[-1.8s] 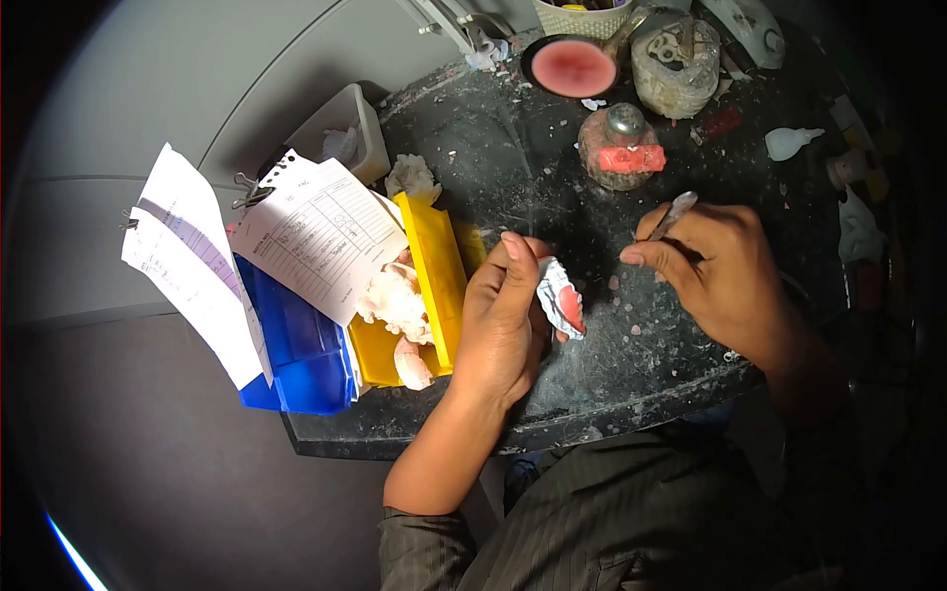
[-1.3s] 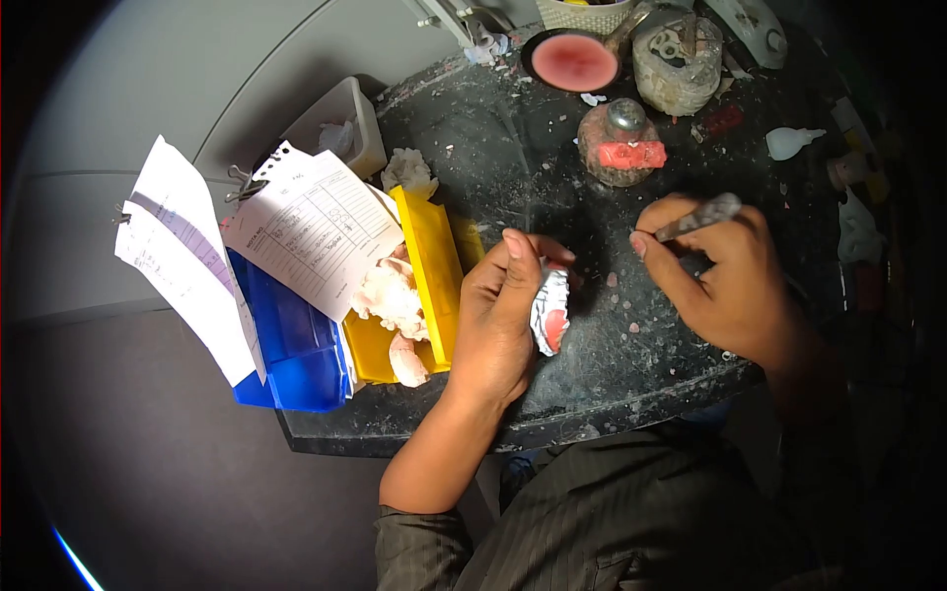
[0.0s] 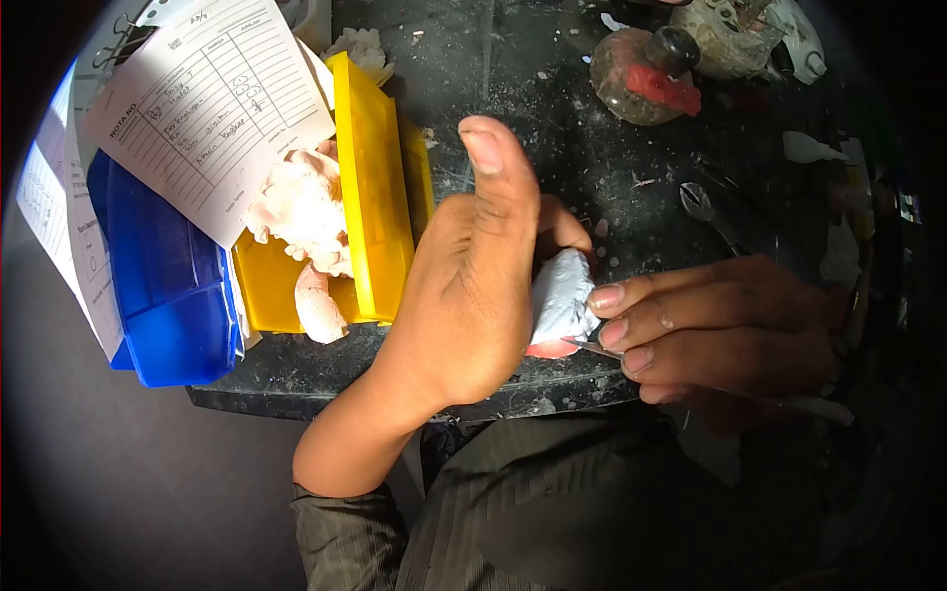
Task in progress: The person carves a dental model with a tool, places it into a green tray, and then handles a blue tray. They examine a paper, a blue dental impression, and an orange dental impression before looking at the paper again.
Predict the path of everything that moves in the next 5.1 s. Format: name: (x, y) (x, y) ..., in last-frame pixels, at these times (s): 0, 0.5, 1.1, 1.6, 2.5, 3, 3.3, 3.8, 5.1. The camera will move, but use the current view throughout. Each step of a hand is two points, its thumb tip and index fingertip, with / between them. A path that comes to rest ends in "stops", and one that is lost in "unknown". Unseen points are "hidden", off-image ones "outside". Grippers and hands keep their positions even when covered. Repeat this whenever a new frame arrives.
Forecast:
white dental model with pink wax: (561, 303) (558, 286) (555, 297) (552, 283) (550, 275) (548, 280) (546, 278) hidden (539, 258)
metal carving tool: (710, 383) (705, 380) (711, 386) (700, 383) (699, 376) (707, 376) (710, 368) (705, 371) (710, 343)
left hand: (454, 108)/(579, 277) (475, 111)/(559, 246) (419, 111)/(576, 256) (430, 105)/(569, 251) (455, 98)/(558, 238) (442, 113)/(554, 243) (444, 114)/(564, 238) unknown
right hand: (649, 393)/(657, 359) (643, 377)/(644, 354) (661, 385)/(658, 349) (637, 379)/(648, 352) (628, 364)/(642, 341) (636, 349)/(643, 335) (651, 333)/(649, 322) (638, 331)/(639, 318) (639, 318)/(631, 283)

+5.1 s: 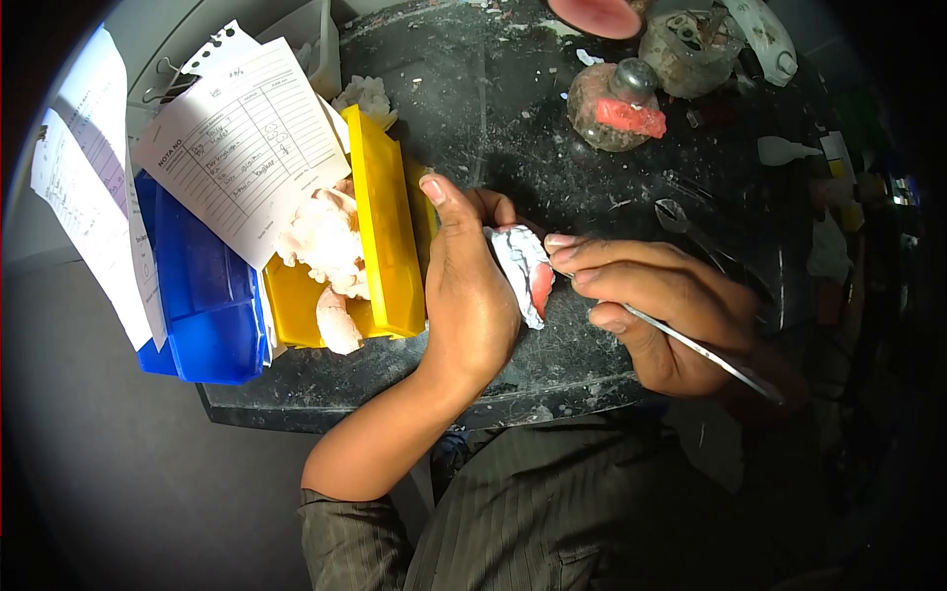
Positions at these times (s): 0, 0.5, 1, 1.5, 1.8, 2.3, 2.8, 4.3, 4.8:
white dental model with pink wax: (522, 273) (520, 268) (519, 264) (488, 258) (497, 238) (519, 259) (553, 235) (560, 222) (556, 223)
metal carving tool: (666, 329) (664, 341) (666, 342) (798, 243) (791, 247) (629, 314) (646, 254) (706, 254) (759, 277)
left hand: (412, 178)/(514, 225) (413, 178)/(507, 224) (405, 180)/(503, 222) (399, 171)/(506, 202) (406, 171)/(479, 184) (435, 184)/(507, 199) (468, 175)/(541, 155) (597, 272)/(549, 147) (610, 268)/(559, 177)
right hand: (600, 313)/(592, 285) (596, 321)/(583, 301) (597, 308)/(583, 292) (770, 290)/(725, 226) (731, 285)/(717, 226) (580, 308)/(611, 271) (636, 235)/(641, 226) (661, 212)/(698, 192) (720, 250)/(717, 225)

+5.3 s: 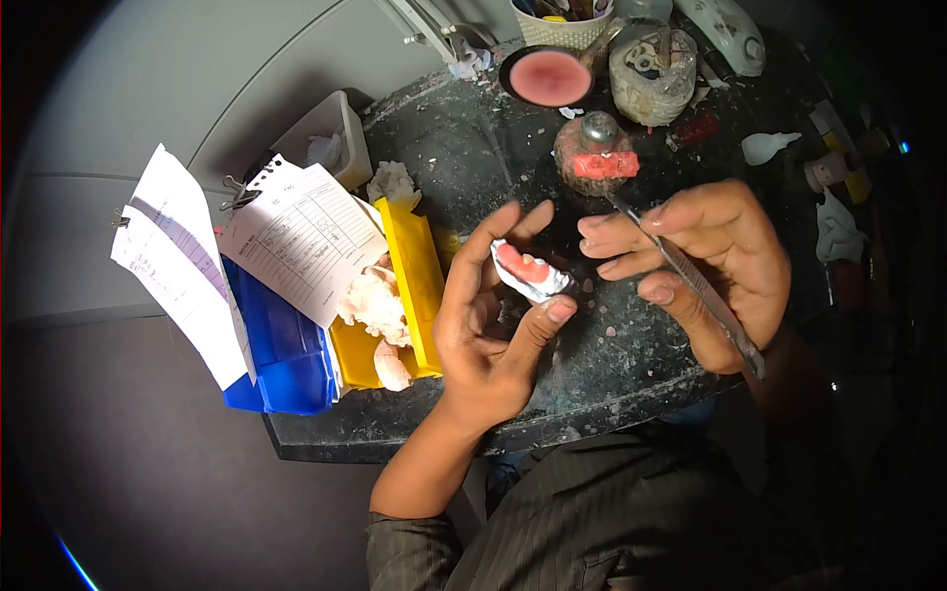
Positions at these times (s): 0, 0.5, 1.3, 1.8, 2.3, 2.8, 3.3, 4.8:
white dental model with pink wax: (530, 272) (545, 300) (546, 299) (548, 294) (543, 280) (533, 281) (541, 296) (536, 341)
metal carving tool: (685, 270) (687, 298) (683, 298) (673, 278) (683, 200) (720, 172) (690, 272) (678, 337)
left hand: (572, 301)/(510, 210) (514, 317)/(550, 232) (521, 309)/(554, 231) (513, 291)/(551, 237) (515, 271)/(551, 227) (557, 313)/(508, 228) (508, 282)/(553, 242) (528, 293)/(558, 322)
right hand: (653, 280)/(659, 205) (623, 327)/(615, 303) (613, 314)/(605, 301) (623, 295)/(609, 295) (658, 203)/(628, 223) (749, 189)/(702, 208) (647, 281)/(631, 267) (600, 340)/(593, 339)

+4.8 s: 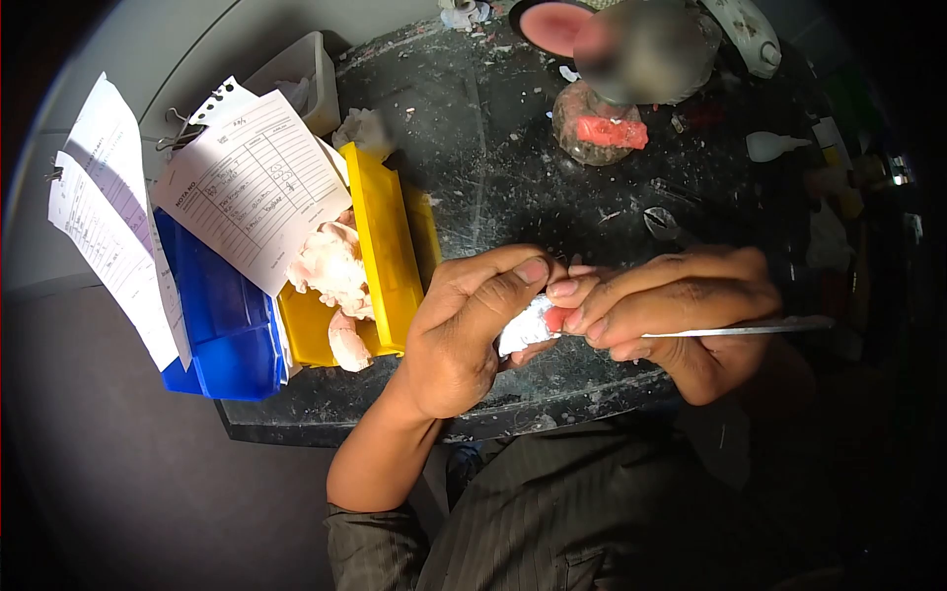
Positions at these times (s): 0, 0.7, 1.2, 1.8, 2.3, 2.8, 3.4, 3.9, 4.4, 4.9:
white dental model with pink wax: (533, 324) (529, 291) (512, 270) (494, 243) (475, 228) (475, 225) (447, 215) (456, 219) (460, 220) (476, 227)
metal carving tool: (703, 332) (726, 270) (706, 185) (587, 252) (582, 277) (577, 298) stops
small white dental cast: hidden hidden hidden hidden (860, 366) (860, 366) (860, 366) (874, 357) (904, 365) (906, 335)
left hand: (529, 265)/(558, 301) (493, 232)/(564, 256) (497, 209)/(529, 231) (465, 186)/(490, 177) (452, 178)/(467, 166) (443, 180)/(462, 170) (411, 169)/(430, 159) (422, 172)/(442, 162) (426, 175)/(445, 164) (444, 182)/(459, 170)
right hand: (615, 328)/(606, 327) (648, 297)/(635, 275) (682, 247)/(684, 245) (588, 323)/(629, 321) (593, 377)/(633, 316) unknown

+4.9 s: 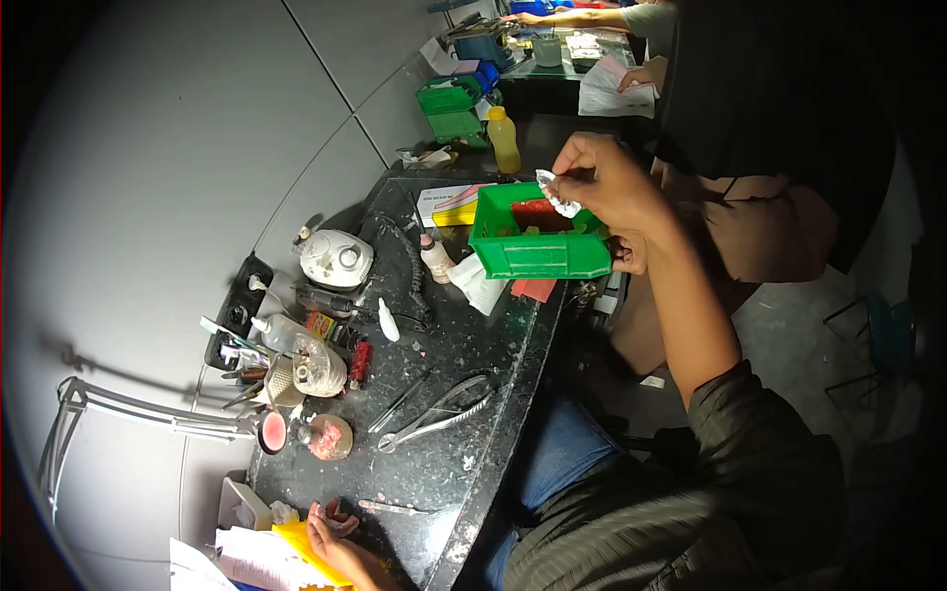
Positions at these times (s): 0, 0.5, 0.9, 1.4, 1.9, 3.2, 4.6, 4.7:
green plastic tray: (539, 233) (539, 233) (543, 261) (594, 229) (657, 166) hidden hidden hidden
small white dental cast: (556, 194) (543, 204) (549, 239) hidden hidden hidden hidden hidden
right hand: (556, 185)/(562, 178) (545, 199)/(551, 189) (582, 280)/(558, 192) (605, 233)/(609, 174) (629, 176)/(658, 124) (363, 543)/(341, 538) stops

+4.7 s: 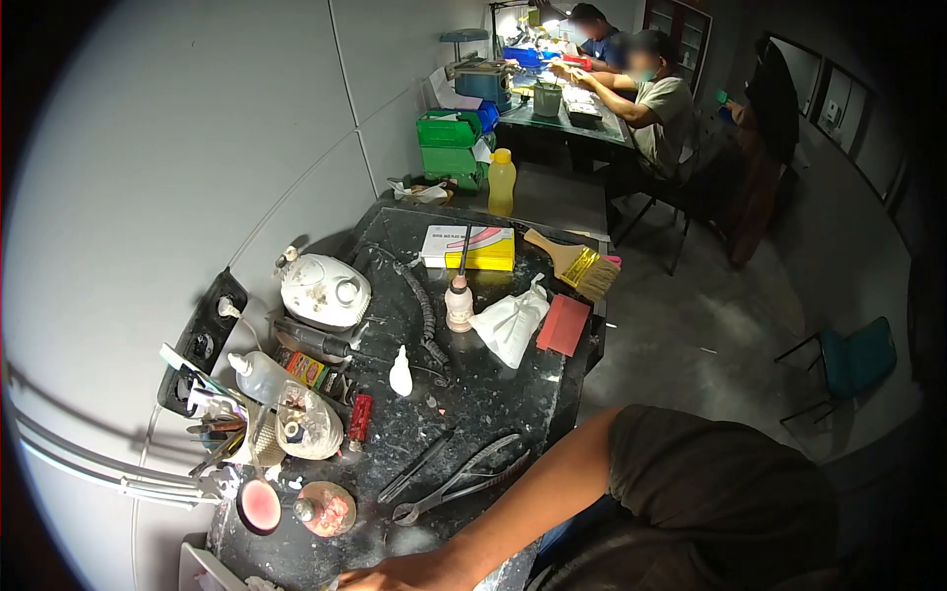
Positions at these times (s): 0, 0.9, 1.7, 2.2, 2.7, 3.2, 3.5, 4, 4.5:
right hand: outside outside outside outside outside outside outside outside/(335, 588) outside

